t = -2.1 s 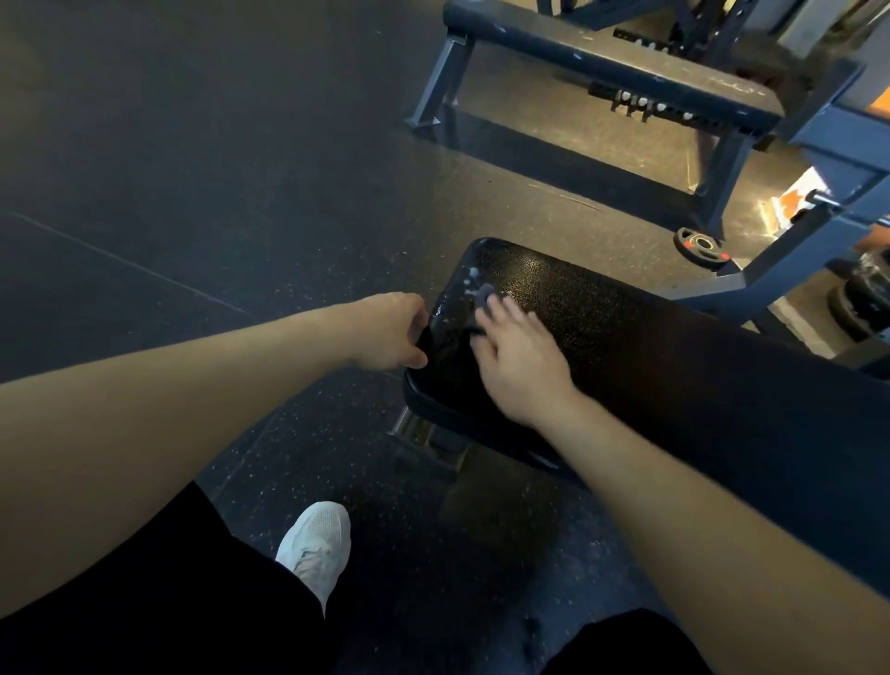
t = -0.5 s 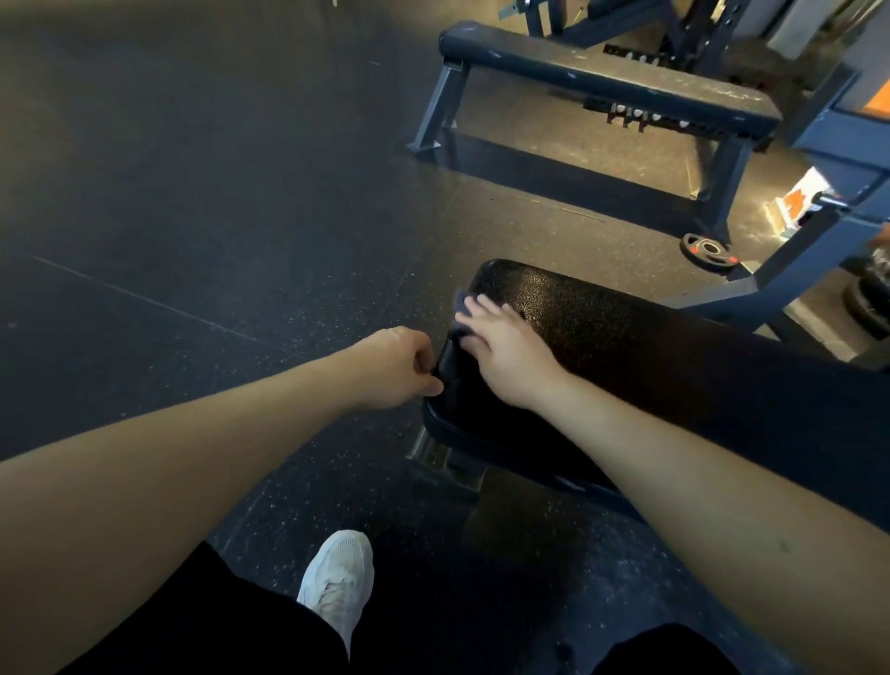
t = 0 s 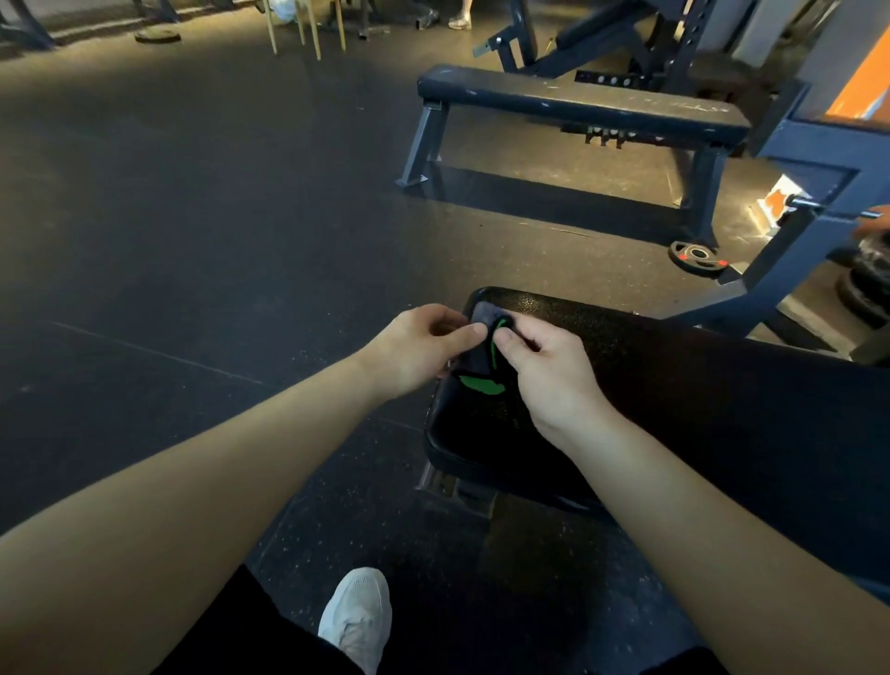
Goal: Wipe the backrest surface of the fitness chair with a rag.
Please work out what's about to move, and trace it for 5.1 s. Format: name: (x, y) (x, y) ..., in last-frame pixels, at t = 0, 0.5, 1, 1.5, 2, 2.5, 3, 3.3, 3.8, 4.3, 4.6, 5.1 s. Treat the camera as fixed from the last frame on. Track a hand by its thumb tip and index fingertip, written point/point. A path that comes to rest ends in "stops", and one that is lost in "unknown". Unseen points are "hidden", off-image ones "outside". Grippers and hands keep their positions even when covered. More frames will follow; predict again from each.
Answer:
dark gray rag with green patch: (485, 348) (455, 310) (469, 341) (467, 357) (457, 373) (461, 410) (477, 416) (560, 411) (685, 399) (889, 426) outside outside
left hand: (483, 326)/(474, 329) (450, 296)/(441, 298) (470, 348)/(456, 349) (471, 362)/(456, 367) (461, 380)/(447, 384) (463, 414)/(450, 418) (477, 429)/(459, 430) (563, 390)/(553, 404) (686, 356)/(674, 364) outside outside outside
right hand: (494, 330)/(485, 310) (518, 354)/(510, 322) (512, 392)/(515, 362) (512, 392)/(515, 360) (515, 393)/(518, 360) (514, 392)/(517, 362) (529, 408)/(527, 385) (589, 397)/(572, 373) (702, 402)/(706, 384) outside outside outside

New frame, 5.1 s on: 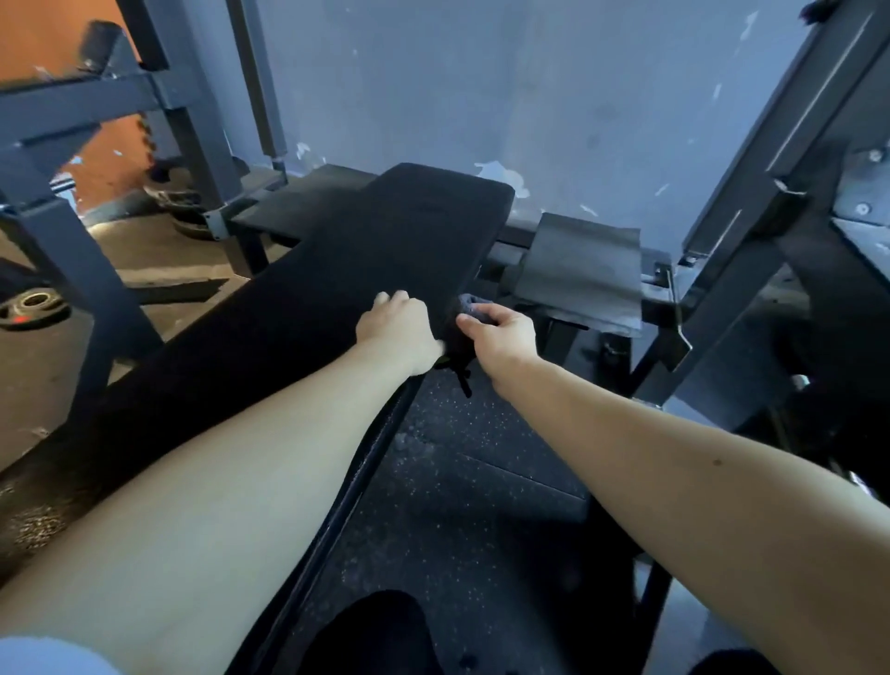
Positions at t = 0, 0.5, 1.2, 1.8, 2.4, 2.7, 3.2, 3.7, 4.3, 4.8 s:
dark gray rag with green patch: (466, 328) (457, 316) (515, 231) (514, 213) (510, 224) (512, 215) (510, 216) (507, 221) (507, 226) (501, 239)
left hand: (441, 340)/(418, 319) (419, 337)/(420, 315) (495, 227)/(483, 220) (498, 225)/(482, 211) (495, 225)/(483, 213) (495, 224)/(484, 213) (495, 223)/(484, 211) (485, 218)/(488, 211) (486, 219)/(489, 211) (471, 246)/(463, 237)
right hand: (462, 316)/(465, 306) (462, 297)/(457, 292) (523, 223)/(522, 216) (510, 220)/(512, 207) (506, 220)/(507, 214) (517, 199)/(513, 195) (511, 208)/(507, 205) (506, 216)/(504, 209) (506, 221)/(504, 212) (501, 238)/(498, 229)

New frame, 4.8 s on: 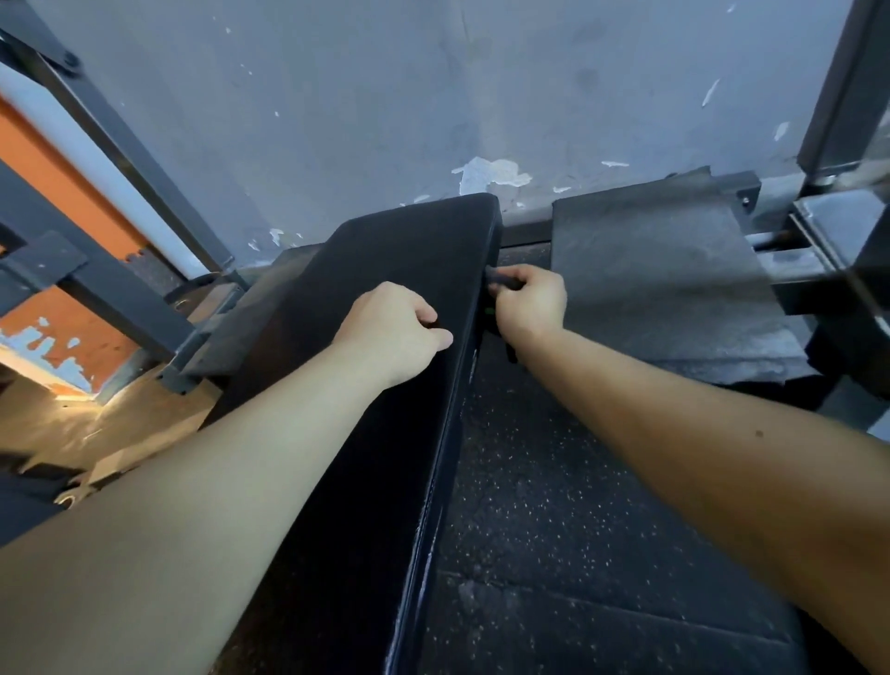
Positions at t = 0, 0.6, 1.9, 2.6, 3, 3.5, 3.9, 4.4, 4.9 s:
dark gray rag with green patch: (496, 288) (490, 306) (485, 397) (506, 435) (528, 478) (495, 379) (473, 421) stops
left hand: (447, 330)/(432, 315) (455, 342)/(441, 320) (452, 335)/(441, 312) (438, 456)/(426, 425) (431, 470)/(416, 429) (428, 464)/(405, 439) (417, 476)/(410, 437) (416, 469)/(411, 431) (417, 474)/(413, 430)
right hand: (496, 285)/(485, 275) (488, 298)/(481, 289) (481, 383)/(474, 373) (518, 403)/(503, 397) (536, 435)/(524, 433) (505, 374)/(504, 350) (466, 423)/(464, 401) (470, 418)/(470, 414) (459, 420)/(458, 406)

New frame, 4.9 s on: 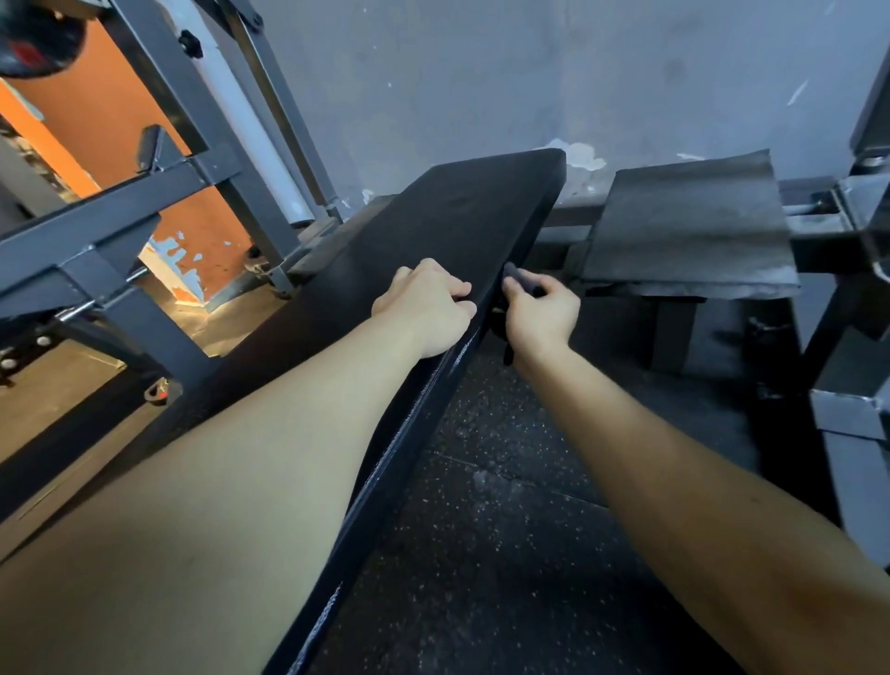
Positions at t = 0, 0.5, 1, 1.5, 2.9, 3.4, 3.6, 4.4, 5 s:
dark gray rag with green patch: (513, 290) (506, 288) (498, 298) (493, 312) (455, 394) (465, 420) (458, 439) (457, 441) (487, 353)
left hand: (467, 298)/(468, 280) (449, 311)/(444, 311) (439, 320)/(438, 309) (437, 321)/(438, 308) (405, 370)/(408, 354) (393, 404)/(387, 379) (419, 423)/(418, 366) (459, 438)/(442, 440) (380, 423)/(362, 402)
right hand: (502, 279)/(503, 273) (497, 283)/(499, 272) (491, 294)/(491, 283) (492, 303)/(491, 296) (448, 379)/(452, 381) (460, 400)/(451, 398) (458, 413)/(459, 414) (460, 429)/(450, 440) (505, 332)/(508, 330)

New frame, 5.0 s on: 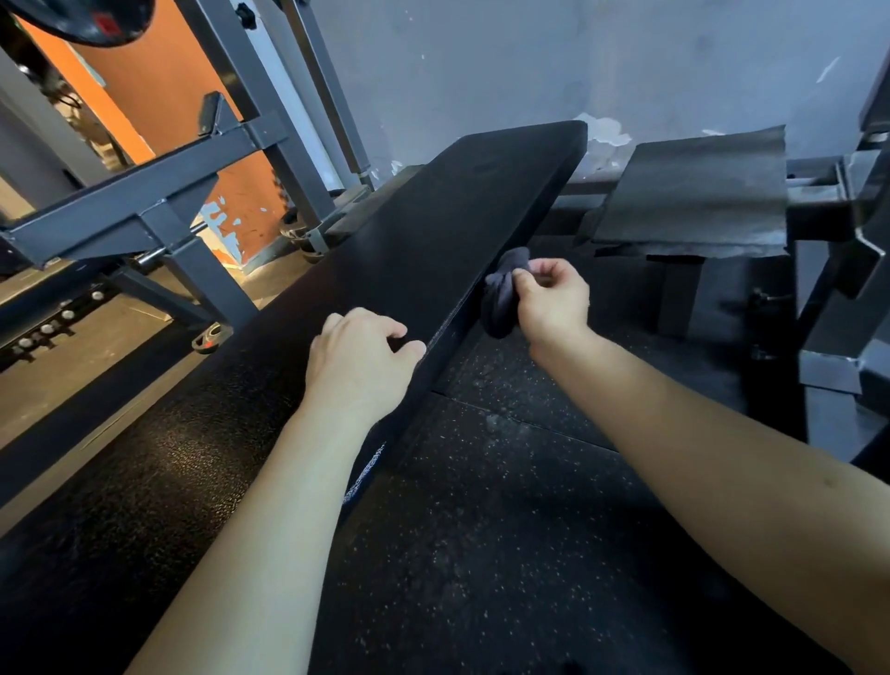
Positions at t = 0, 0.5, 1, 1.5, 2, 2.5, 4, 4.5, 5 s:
dark gray rag with green patch: (503, 290) (485, 285) (495, 284) (480, 296) (446, 351) (452, 356) (444, 332) (429, 386) (459, 380)
left hand: (416, 332)/(401, 320) (409, 339)/(403, 324) (407, 339)/(404, 321) (406, 340)/(410, 328) (408, 342)/(412, 326) (405, 344)/(409, 324) (389, 373)/(392, 349) (398, 375)/(397, 349) (420, 364)/(420, 341)
right hand: (520, 272)/(522, 271) (470, 296)/(483, 277) (480, 288)/(483, 283) (469, 303)/(471, 308) (436, 358)/(448, 361) (446, 351)/(450, 346) (439, 318)/(437, 322) (427, 363)/(422, 369) (448, 346)/(439, 359)

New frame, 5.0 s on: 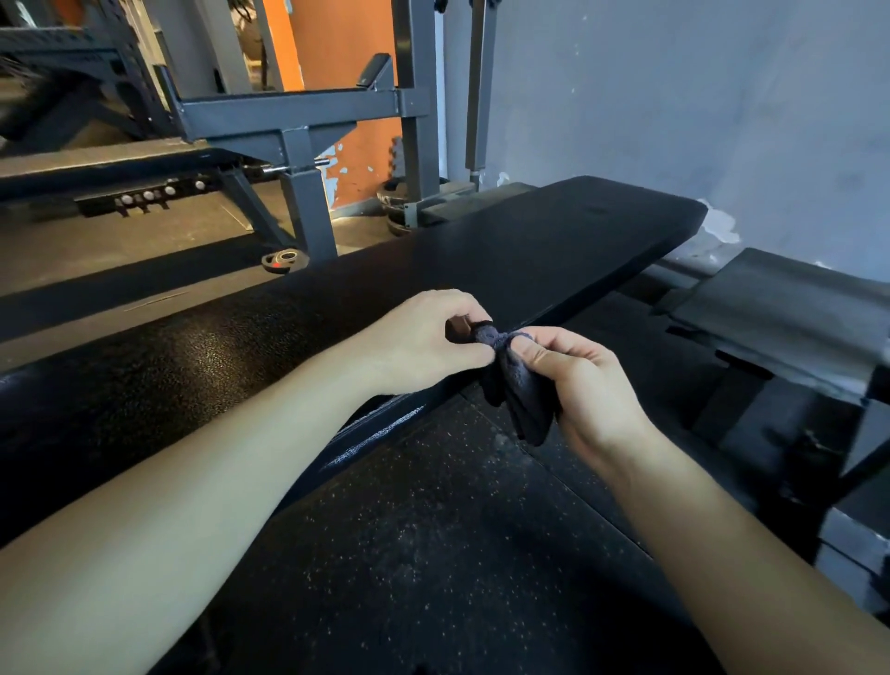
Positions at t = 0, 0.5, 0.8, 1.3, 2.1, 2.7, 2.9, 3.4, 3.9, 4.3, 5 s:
dark gray rag with green patch: (516, 379) (487, 376) (501, 380) (529, 400) (432, 419) (467, 394) (466, 396) (483, 413) (460, 383) (461, 385) (450, 393)
left hand: (489, 351)/(496, 331) (498, 328)/(479, 328) (500, 327)/(472, 322) (461, 340)/(451, 324) (439, 356)/(445, 334) (429, 375)/(447, 331) (432, 373)/(447, 331) (388, 382)/(396, 357) (377, 385)/(375, 362) (382, 390)/(380, 368) (373, 391)/(380, 368)
right hand: (520, 345)/(506, 354) (505, 383)/(501, 367) (532, 386)/(529, 373) (546, 370)/(547, 366) (433, 408)/(441, 403) (456, 394)/(483, 368) (454, 391)/(479, 366) (483, 411)/(493, 386) (458, 378)/(457, 375) (465, 379)/(460, 385) (450, 384)/(449, 370)

